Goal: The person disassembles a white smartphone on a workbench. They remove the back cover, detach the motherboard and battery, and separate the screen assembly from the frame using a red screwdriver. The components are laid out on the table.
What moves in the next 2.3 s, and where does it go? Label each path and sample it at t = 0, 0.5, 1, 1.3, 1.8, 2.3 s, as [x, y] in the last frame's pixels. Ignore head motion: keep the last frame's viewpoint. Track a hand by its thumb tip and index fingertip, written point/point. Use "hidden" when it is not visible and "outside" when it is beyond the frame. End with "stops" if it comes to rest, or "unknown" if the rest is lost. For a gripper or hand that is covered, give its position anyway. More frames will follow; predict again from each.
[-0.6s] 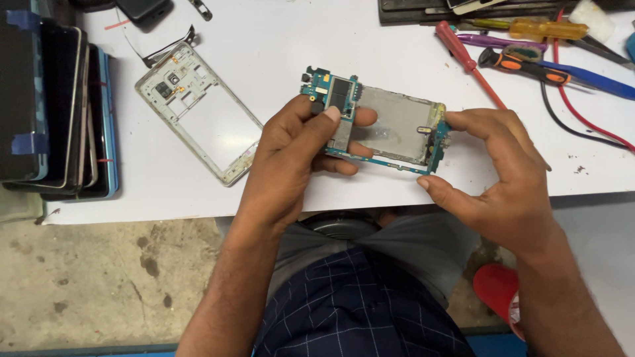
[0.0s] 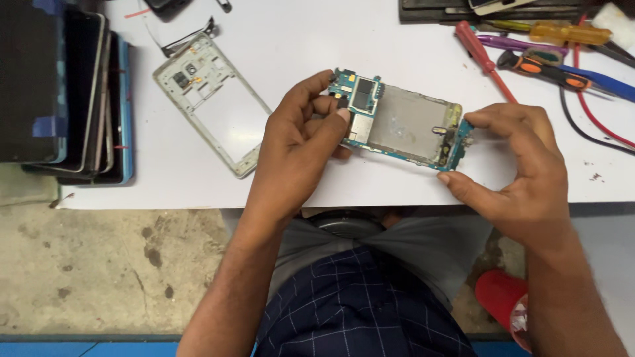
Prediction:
teal phone motherboard: [397, 123] [395, 118] [396, 117] [397, 117] [401, 118] [415, 105]
left hand: [342, 115]/[336, 78] [319, 121]/[313, 73] [323, 138]/[304, 83] [326, 138]/[308, 87] [327, 138]/[311, 89] [324, 130]/[314, 71]
right hand: [443, 175]/[470, 120] [435, 168]/[458, 110] [439, 172]/[461, 114] [443, 171]/[462, 116] [441, 170]/[467, 113] [461, 160]/[497, 99]

